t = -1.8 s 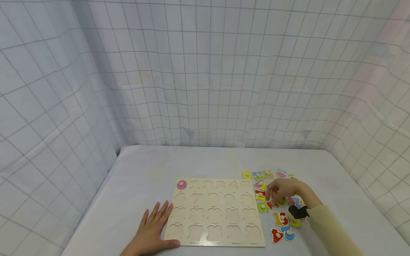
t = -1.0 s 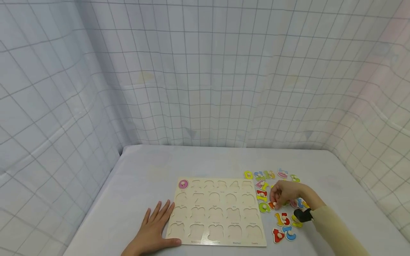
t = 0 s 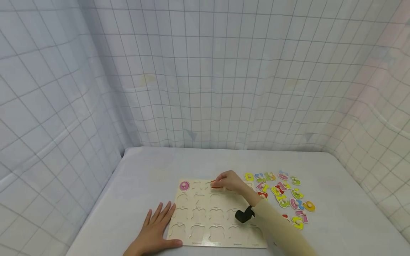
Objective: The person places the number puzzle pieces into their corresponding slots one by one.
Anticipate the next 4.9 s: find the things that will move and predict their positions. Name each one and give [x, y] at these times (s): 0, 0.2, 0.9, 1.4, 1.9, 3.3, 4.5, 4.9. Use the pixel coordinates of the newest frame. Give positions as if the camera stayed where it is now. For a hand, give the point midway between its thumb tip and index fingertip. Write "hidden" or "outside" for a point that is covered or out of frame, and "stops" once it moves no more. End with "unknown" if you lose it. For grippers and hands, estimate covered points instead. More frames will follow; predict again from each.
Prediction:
orange number 1 puzzle piece: [217, 185] [205, 185] [196, 186] stops
right hand: [208, 185] [198, 185] [189, 187] [188, 187] [197, 179] [282, 227] [289, 240] [280, 231]

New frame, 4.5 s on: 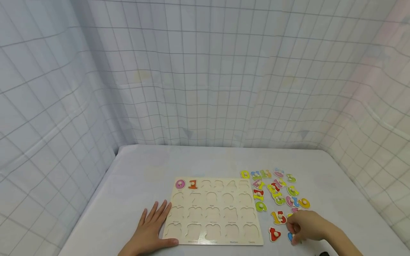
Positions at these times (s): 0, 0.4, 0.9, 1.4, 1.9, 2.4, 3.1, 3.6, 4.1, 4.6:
blue number 2 puzzle piece: [291, 237] [284, 228] [226, 191] [205, 185] stops
right hand: [285, 237] [277, 229] [219, 191] [199, 184] [198, 184] [198, 184] [231, 170] [280, 170] [283, 179] [277, 175]

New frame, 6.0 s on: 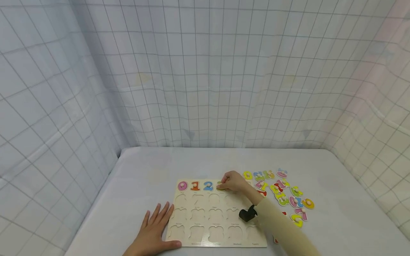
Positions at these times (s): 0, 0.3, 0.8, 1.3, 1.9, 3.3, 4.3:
red number 4 puzzle piece: [275, 240] [275, 240] [275, 240] [275, 240] [275, 240] [278, 236] [266, 213]
right hand: [214, 186] [214, 186] [214, 186] [241, 171] [284, 173] [272, 237] [261, 217]

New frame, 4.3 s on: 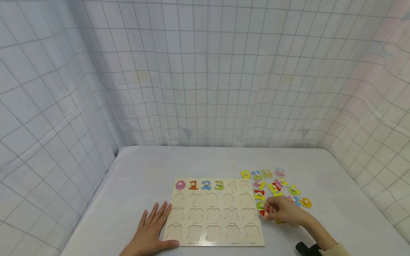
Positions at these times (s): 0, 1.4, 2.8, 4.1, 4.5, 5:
red number 4 puzzle piece: [264, 213] [231, 186] stops
right hand: [258, 216] [223, 185] [250, 177] [278, 190] [267, 183] [285, 180]

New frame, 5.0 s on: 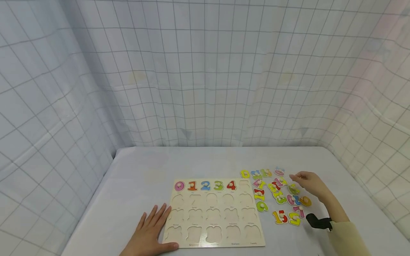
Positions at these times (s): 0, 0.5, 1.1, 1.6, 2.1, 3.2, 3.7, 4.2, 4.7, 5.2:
yellow number 5 puzzle piece: [294, 218] [294, 218] [294, 218] [294, 218] [294, 219] [246, 187] stops
right hand: [284, 180] [295, 190] [292, 193] [287, 203] [286, 219] [241, 187] [235, 185] [244, 182] [286, 192] [297, 202]

